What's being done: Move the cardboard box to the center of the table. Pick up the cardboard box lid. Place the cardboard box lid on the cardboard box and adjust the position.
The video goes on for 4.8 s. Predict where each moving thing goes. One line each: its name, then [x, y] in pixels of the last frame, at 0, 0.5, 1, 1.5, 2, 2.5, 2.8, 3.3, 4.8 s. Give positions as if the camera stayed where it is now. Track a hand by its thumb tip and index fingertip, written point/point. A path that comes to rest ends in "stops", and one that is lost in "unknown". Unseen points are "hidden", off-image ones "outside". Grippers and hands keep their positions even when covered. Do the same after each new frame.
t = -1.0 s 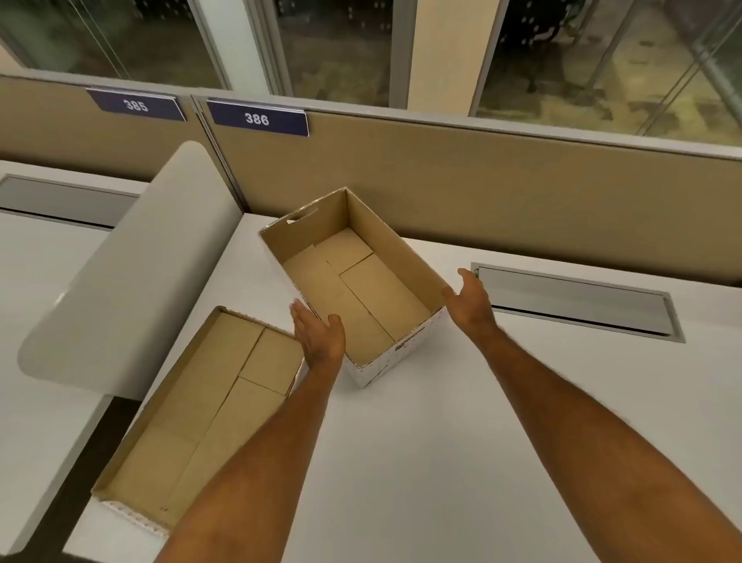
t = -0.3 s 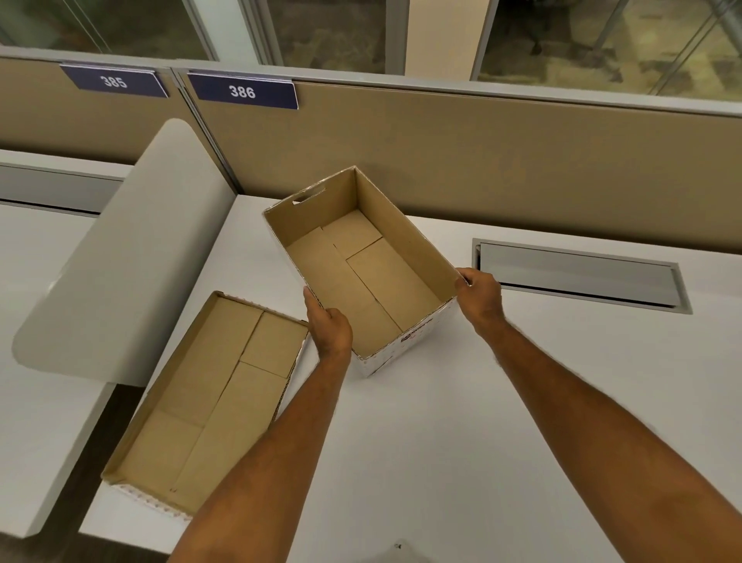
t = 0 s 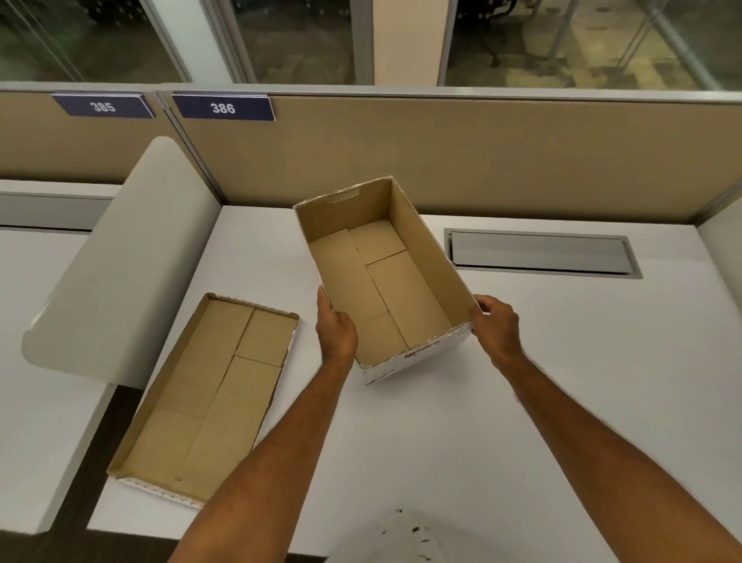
open cardboard box: [384, 279] [457, 334] [464, 355] [471, 358] stops
box lid with pink heart pattern: [209, 395] [209, 395] [209, 395] [209, 395] [209, 395] [209, 395] [218, 390] [215, 391] [421, 265]
left hand: [335, 318]/[319, 289] [398, 367]/[391, 331] [406, 389]/[399, 353] [400, 378]/[378, 350] [248, 418]/[225, 400] [171, 484]/[143, 480] [177, 494]/[153, 499] [180, 498]/[162, 489] [395, 394]/[408, 349]
right hand: [470, 302]/[471, 298] [546, 414]/[544, 400] [553, 449]/[556, 437] [529, 428]/[561, 406] [349, 389]/[363, 356] [247, 436]/[259, 402] [243, 446]/[252, 413] [243, 450]/[254, 420] [503, 290]/[476, 273]

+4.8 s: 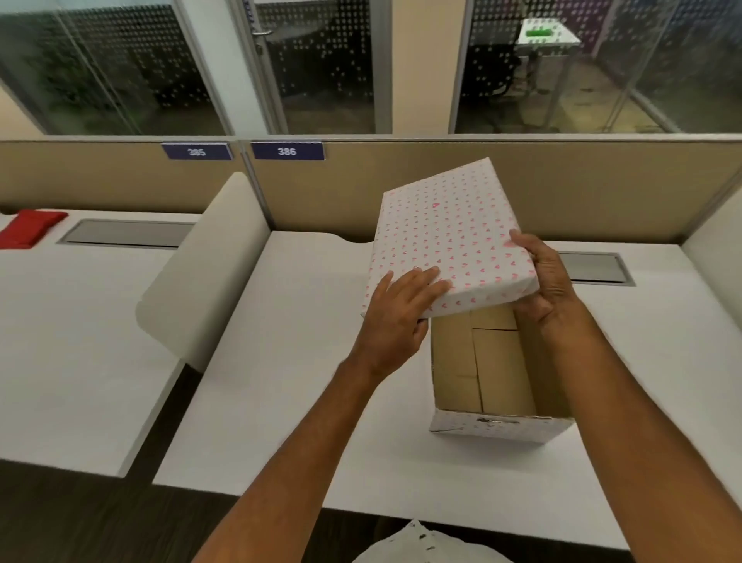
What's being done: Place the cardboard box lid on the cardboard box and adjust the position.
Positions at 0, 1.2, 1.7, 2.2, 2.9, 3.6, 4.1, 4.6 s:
open cardboard box: [493, 374] [493, 374] [493, 374] [493, 374] [493, 374] [484, 451] [490, 453] [544, 415]
box lid with pink heart pattern: [446, 241] [503, 315] [492, 325] [494, 333] [494, 333] [493, 337] [494, 338] [561, 303]
left hand: [431, 322]/[441, 282] [465, 325]/[445, 325] [454, 340]/[438, 338] [456, 345]/[441, 346] [467, 320]/[438, 306] [466, 322]/[440, 306] [463, 321]/[441, 304] [540, 284]/[511, 266]
right hand: [506, 237]/[487, 236] [564, 331]/[558, 337] [550, 337]/[550, 343] [549, 347]/[550, 353] [536, 334]/[552, 319] [531, 336]/[547, 320] [537, 334]/[554, 322] [613, 297]/[626, 288]

